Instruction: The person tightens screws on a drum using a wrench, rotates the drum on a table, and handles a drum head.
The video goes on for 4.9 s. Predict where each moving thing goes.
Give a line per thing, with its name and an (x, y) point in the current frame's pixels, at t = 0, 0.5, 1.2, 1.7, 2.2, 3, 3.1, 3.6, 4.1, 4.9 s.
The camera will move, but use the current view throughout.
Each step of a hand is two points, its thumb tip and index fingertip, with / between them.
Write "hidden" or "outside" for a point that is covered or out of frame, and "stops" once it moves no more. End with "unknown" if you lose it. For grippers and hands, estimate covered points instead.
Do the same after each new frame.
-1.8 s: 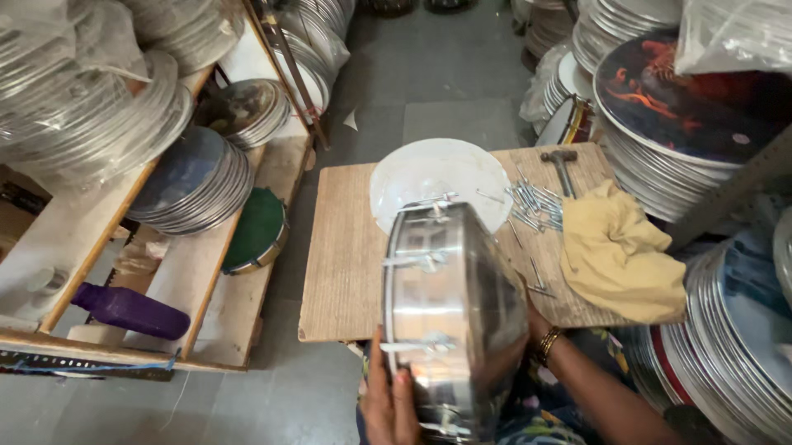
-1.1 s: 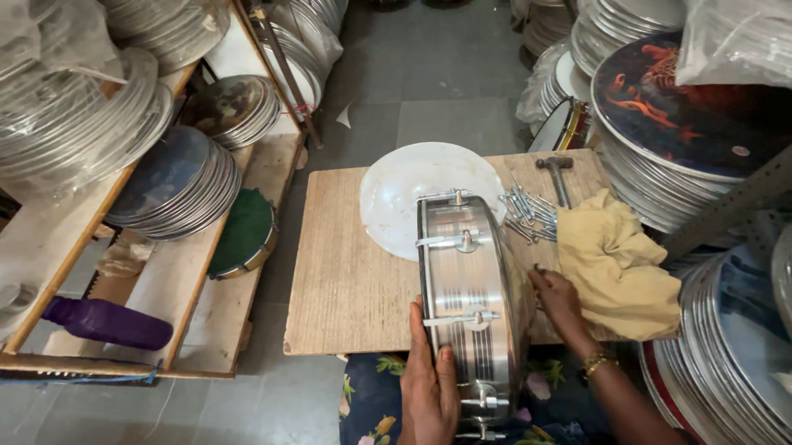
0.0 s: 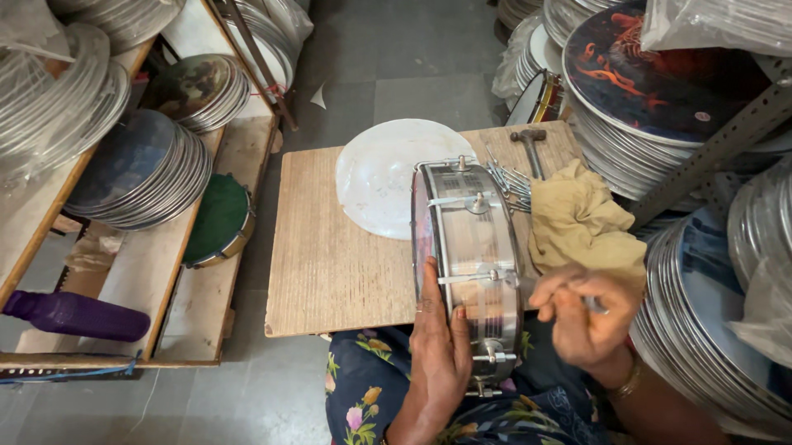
small steel wrench: (559, 292) (518, 247) (530, 256) (553, 287) (539, 274) (522, 255) (546, 255) (523, 257) (528, 267) (526, 254)
left hand: (455, 311)/(423, 265) (456, 318)/(429, 272) (454, 320)/(421, 273) (451, 321)/(426, 282) (453, 325)/(426, 281) (456, 326)/(429, 286) (453, 326)/(425, 284) (457, 326)/(433, 285) (458, 329)/(433, 289) (458, 329)/(429, 281)
right hand: (561, 295)/(583, 278) (519, 223)/(510, 199) (533, 238)/(530, 208) (579, 276)/(589, 263) (542, 264)/(544, 245) (528, 225)/(518, 195) (555, 239)/(556, 203) (527, 234)/(520, 194) (531, 251)/(531, 204) (526, 234)/(516, 197)

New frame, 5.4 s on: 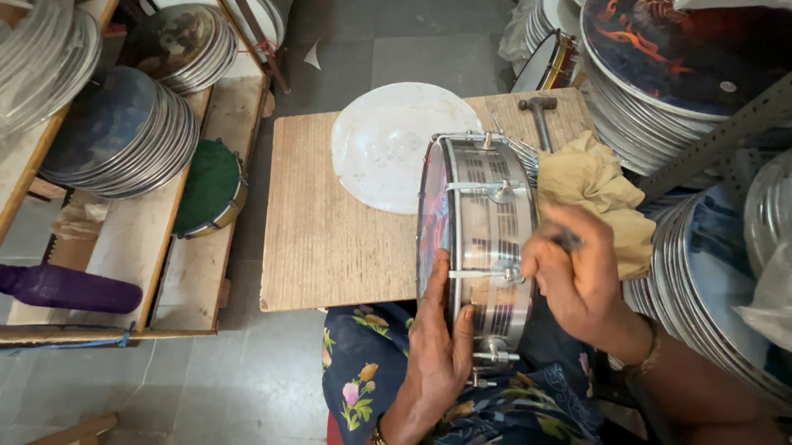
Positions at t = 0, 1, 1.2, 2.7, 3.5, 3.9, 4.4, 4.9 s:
small steel wrench: (544, 253) (560, 251) (549, 234) (558, 242) (537, 273) (535, 223) (527, 272) (544, 227)
right hand: (547, 250)/(553, 208) (561, 241)/(573, 198) (552, 203)/(546, 157) (556, 237)/(571, 188) (530, 275)/(535, 275) (533, 211)/(535, 155) (530, 287)/(528, 288) (543, 219)/(554, 167)

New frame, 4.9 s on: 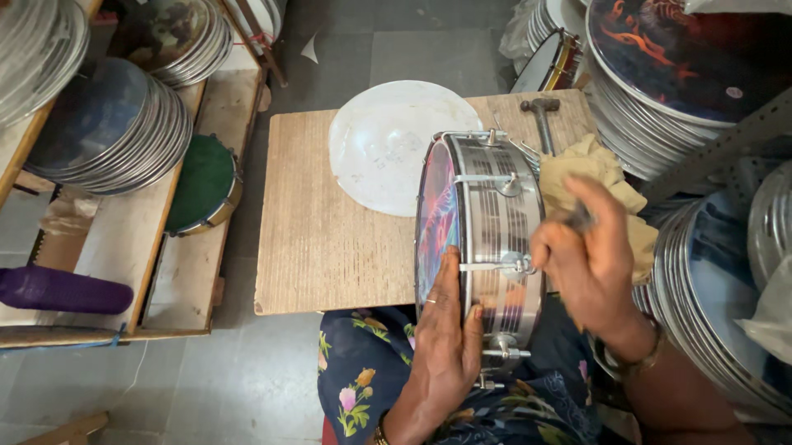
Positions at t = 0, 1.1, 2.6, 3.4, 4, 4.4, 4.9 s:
chrome snare drum: (480, 250) (479, 247) (449, 313) (431, 295) (453, 274) (449, 271) (461, 266)
small steel wrench: (554, 237) (549, 275) (586, 275) hidden hidden hidden (580, 250)
left hand: (474, 309)/(447, 257) (472, 308)/(443, 257) (398, 336)/(373, 287) (371, 334)/(350, 294) (402, 339)/(372, 307) (411, 321)/(383, 277) (438, 316)/(404, 269)
right hand: (554, 228)/(567, 175) (557, 281)/(570, 265) (601, 255)/(620, 213) (484, 261)/(472, 258) (482, 232)/(478, 226) (487, 222)/(490, 221) (611, 230)/(615, 206)

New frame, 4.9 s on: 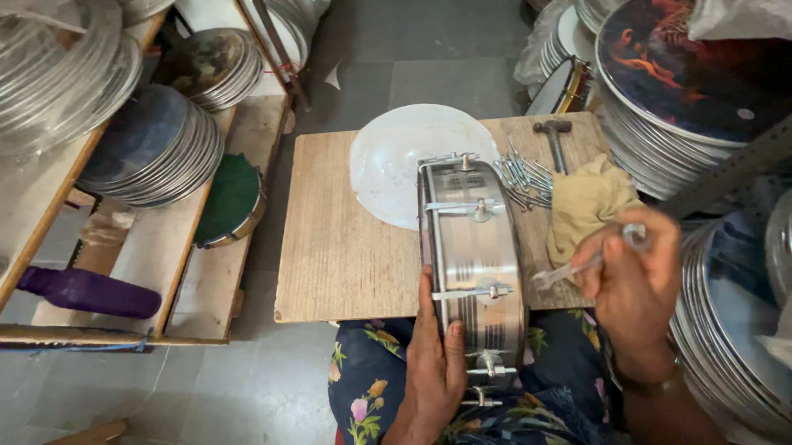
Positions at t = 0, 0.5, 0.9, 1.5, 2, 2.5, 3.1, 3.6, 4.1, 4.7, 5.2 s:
small steel wrench: (588, 261) (571, 319) (564, 331) (597, 294) (555, 289) (558, 339) (589, 300) (550, 287) (543, 332) (585, 295) (559, 304)
left hand: (451, 323)/(419, 277) (468, 323)/(437, 275) (471, 329)/(439, 279) (474, 341)/(447, 289) (471, 351)/(443, 298) (467, 345)/(438, 293) (471, 343)/(444, 292) (472, 351)/(448, 298) (466, 341)/(437, 291) (474, 343)/(446, 290) (474, 336)/(446, 285)
right hand: (618, 242)/(621, 219) (583, 322)/(598, 307) (575, 341)/(588, 329) (612, 285)/(619, 270) (565, 259)/(562, 243) (569, 350)/(568, 334) (613, 290)/(625, 269) (560, 254)/(552, 240) (554, 339)/(553, 334) (594, 282)/(598, 261) (570, 299)/(585, 277)

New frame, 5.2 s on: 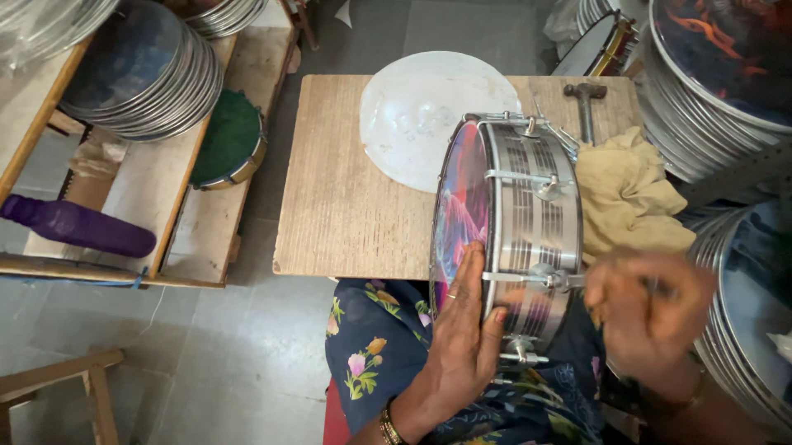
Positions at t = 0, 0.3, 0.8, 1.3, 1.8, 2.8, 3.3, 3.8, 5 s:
small steel wrench: (600, 283) (599, 246) (612, 304) (636, 257) (595, 300) (624, 276) (597, 308) (629, 288) (605, 307)
left hand: (496, 309)/(472, 253) (502, 315)/(478, 256) (500, 319)/(477, 261) (498, 313)/(472, 256) (491, 310)/(466, 254) (520, 286)/(520, 253) (517, 287)/(509, 275) (512, 289)/(502, 282) (504, 289)/(499, 279)
right hand: (614, 279)/(636, 256) (613, 208)/(606, 184) (628, 292)/(658, 277) (661, 237)/(673, 208) (605, 310)/(632, 298) (634, 256)/(647, 224) (599, 303)/(623, 286) (653, 270)/(668, 245) (630, 332)/(616, 295)

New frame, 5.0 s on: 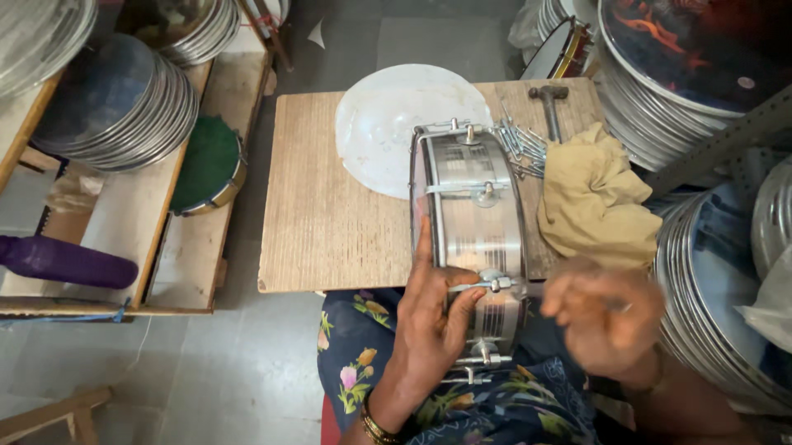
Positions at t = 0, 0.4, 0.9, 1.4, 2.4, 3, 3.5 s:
chrome snare drum: (469, 241) (473, 241) (477, 249) (472, 250) (482, 262) (470, 251) (467, 241)
small steel wrench: (563, 295) (534, 301) (537, 261) (533, 327) (536, 279) (525, 318) (548, 290)
left hand: (475, 288)/(469, 278) (492, 292)/(478, 276) (489, 296)/(480, 287) (480, 290)/(470, 279) (480, 319)/(473, 310) (484, 311)/(473, 296) (491, 306)/(477, 286)
right hand: (587, 316)/(571, 283) (530, 309)/(528, 299) (540, 244)/(528, 211) (518, 350)/(525, 344) (544, 261)/(532, 234) (530, 329)/(528, 324) (550, 284)/(561, 262)

